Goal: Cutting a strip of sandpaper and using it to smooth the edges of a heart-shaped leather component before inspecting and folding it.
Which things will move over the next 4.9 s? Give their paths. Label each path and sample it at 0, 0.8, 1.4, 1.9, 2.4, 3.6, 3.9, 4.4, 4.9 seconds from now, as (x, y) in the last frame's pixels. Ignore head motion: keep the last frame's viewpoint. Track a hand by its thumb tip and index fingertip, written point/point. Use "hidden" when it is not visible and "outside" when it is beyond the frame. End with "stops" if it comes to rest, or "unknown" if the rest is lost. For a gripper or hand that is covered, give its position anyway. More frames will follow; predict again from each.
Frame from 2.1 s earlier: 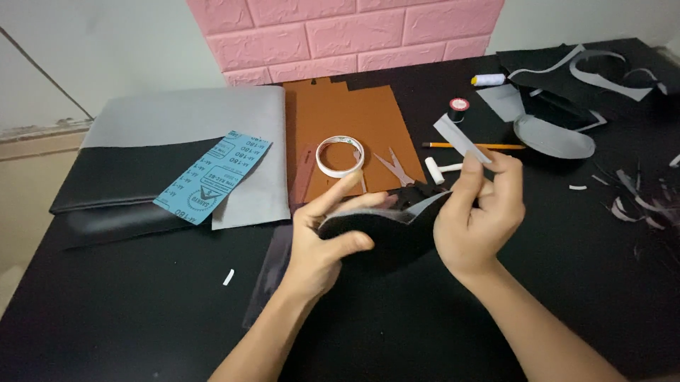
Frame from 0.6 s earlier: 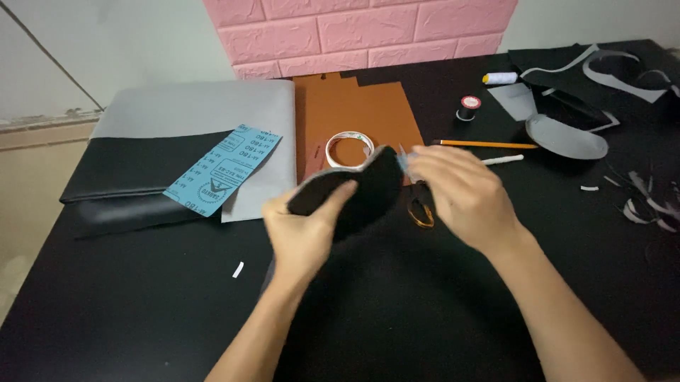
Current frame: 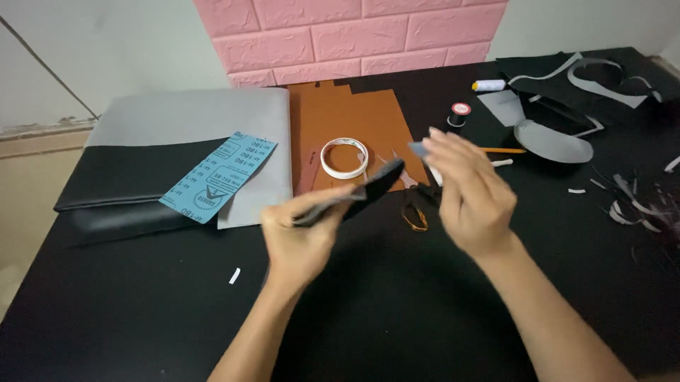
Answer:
black heart-shaped leather piece: (356, 197) (351, 201) (347, 216) (349, 209) (348, 198) (351, 191) (368, 200) (366, 214) (361, 219)
small blue and white sandpaper piece: (420, 151) (410, 156) (376, 186) (378, 180) (388, 165) (427, 167) (399, 173) (383, 199) (365, 193)
left hand: (356, 201)/(358, 194) (342, 202)/(354, 194) (353, 207)/(364, 202) (355, 206)/(360, 197) (345, 199)/(345, 191) (338, 176)/(278, 147) (375, 213)/(366, 166) (367, 211)/(374, 203) (365, 204)/(371, 197)
right hand: (437, 161)/(421, 161) (428, 162)/(415, 165) (390, 199)/(377, 204) (391, 195)/(379, 197) (405, 178)/(392, 180) (404, 174)/(403, 160) (402, 192)/(391, 177) (405, 206)/(379, 188) (387, 208)/(361, 194)

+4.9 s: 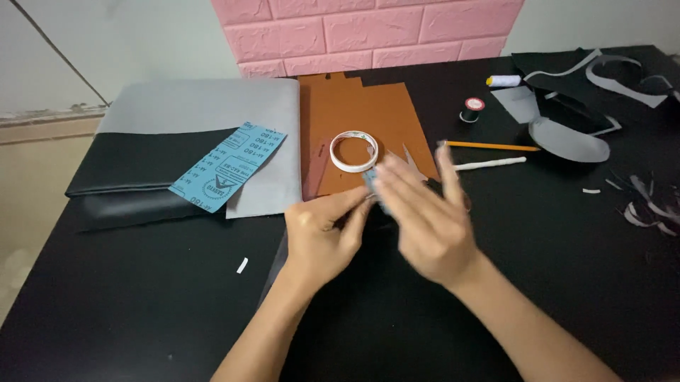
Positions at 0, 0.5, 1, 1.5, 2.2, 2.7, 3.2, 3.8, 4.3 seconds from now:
black heart-shaped leather piece: (370, 212) (363, 200) (365, 203) (366, 199) (363, 195) (393, 202) (404, 231) (372, 216) (377, 205)
small blue and white sandpaper piece: (375, 186) (373, 184) (375, 181) (376, 183) (384, 180) (421, 164) (436, 192) (385, 191) (397, 171)
left hand: (374, 197)/(381, 190) (358, 195)/(368, 187) (367, 194)/(374, 186) (362, 193)/(369, 184) (353, 191)/(364, 178) (394, 206)/(396, 194) (408, 229)/(420, 218) (370, 205)/(384, 198) (368, 199)/(381, 193)
right hand: (397, 202)/(371, 187) (396, 193)/(374, 174) (392, 194)/(372, 169) (394, 195)/(372, 173) (402, 191)/(383, 167) (443, 174)/(424, 175) (447, 182)/(431, 172) (411, 201)/(389, 183) (418, 188)/(399, 164)

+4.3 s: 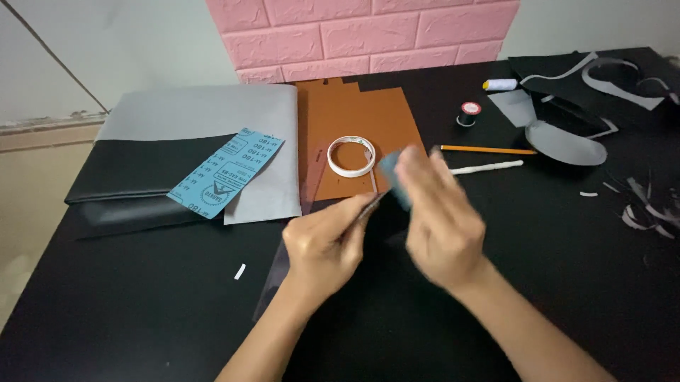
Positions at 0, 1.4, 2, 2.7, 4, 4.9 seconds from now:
black heart-shaped leather piece: (374, 210) (377, 209) (378, 212) (370, 212) (392, 202) (371, 212)
small blue and white sandpaper piece: (393, 175) (406, 160) (391, 161) (374, 181) (424, 147) (356, 196)
left hand: (365, 204)/(377, 198) (351, 198)/(363, 191) (356, 203)/(372, 197) (356, 196)/(364, 188) (378, 199)/(375, 186) (347, 209)/(365, 210)
right hand: (415, 192)/(395, 169) (425, 178)/(411, 152) (415, 189)/(397, 161) (398, 194)/(375, 172) (441, 165)/(429, 140) (378, 210)/(351, 197)

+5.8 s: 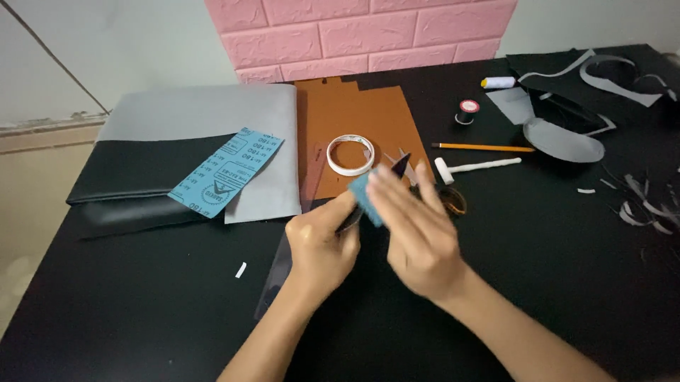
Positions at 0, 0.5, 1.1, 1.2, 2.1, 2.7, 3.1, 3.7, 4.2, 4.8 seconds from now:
black heart-shaped leather piece: (356, 215) (370, 198) (357, 223) (375, 201) (382, 197) (393, 187) (366, 211) (390, 207) (379, 230) (402, 233)
small blue and white sandpaper piece: (365, 196) (407, 160) (362, 203) (397, 159) (437, 136) (352, 217) (393, 183) (437, 150) (411, 168) (436, 209)
left hand: (352, 206)/(373, 192) (348, 202)/(365, 184) (352, 212)/(368, 204) (355, 206)/(371, 192) (355, 206)/(369, 190) (359, 217)/(369, 208) (356, 208)/(374, 193) (369, 190)/(369, 178) (375, 197)/(379, 194) (396, 239)/(384, 191)
right hand: (388, 211)/(365, 192) (428, 175)/(409, 154) (397, 208)/(371, 193) (425, 178)/(403, 159) (460, 152)/(445, 131) (377, 229)/(347, 219) (420, 195)/(397, 178) (449, 165)/(440, 154) (435, 172)/(420, 168) (452, 197)/(439, 189)

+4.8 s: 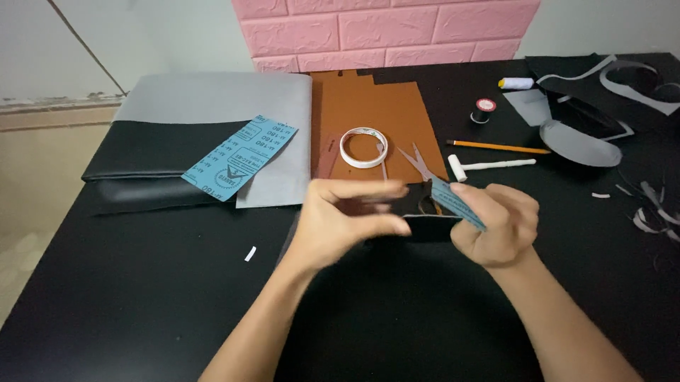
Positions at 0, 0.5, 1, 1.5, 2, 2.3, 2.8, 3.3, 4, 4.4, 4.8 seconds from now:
black heart-shaped leather piece: (416, 227) (414, 202) (384, 219) (374, 194) (377, 191) (388, 203) (403, 211) (405, 210) (380, 196) (388, 194) (388, 183)
small blue and white sandpaper piece: (455, 203) (446, 144) (378, 193) (491, 144) (541, 186) (539, 198) stops
left hand: (413, 231)/(403, 183) (403, 199)/(404, 183) (378, 198)/(390, 184) (336, 160)/(339, 143) (345, 169)/(338, 152) (368, 189)/(373, 177) (413, 206)/(401, 183) (372, 225)/(391, 214) (369, 224)/(370, 216) (364, 205)/(363, 202) (378, 183)/(365, 191)
right hand: (470, 194)/(457, 185) (470, 157)/(454, 139) (398, 202)/(372, 192) (497, 146)/(507, 124) (513, 182)/(531, 151) (371, 230)/(431, 127) (392, 201)/(405, 147) (413, 197)/(418, 129) (432, 202)/(412, 184) (426, 204)/(423, 193) (458, 164)/(387, 164)

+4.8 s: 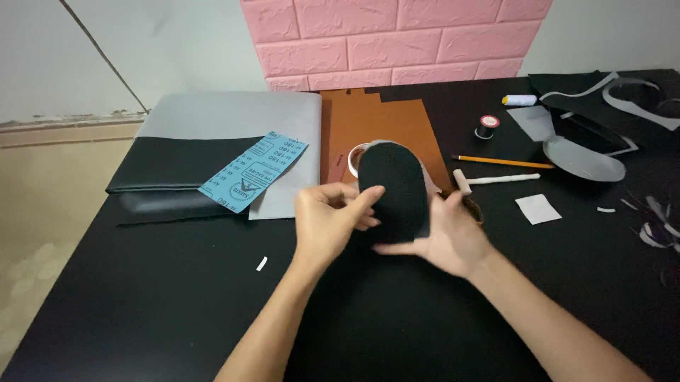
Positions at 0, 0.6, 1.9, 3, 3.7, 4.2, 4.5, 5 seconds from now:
black heart-shaped leather piece: (393, 193) (413, 220) (395, 214) (409, 220) (421, 210) (399, 205) stops
left hand: (384, 193)/(372, 200) (351, 171)/(364, 172) (361, 193)/(361, 184) (362, 207)/(361, 195) (358, 224)/(360, 213) (350, 192)/(351, 184) (339, 195)/(349, 192) (341, 197)/(348, 200)
right hand: (459, 175)/(393, 175) (462, 191)/(391, 183) (437, 179)/(432, 163) (442, 187)/(440, 181) (445, 182)/(441, 171) (459, 200)/(457, 179) (463, 188)/(457, 174) (459, 194)/(456, 178)

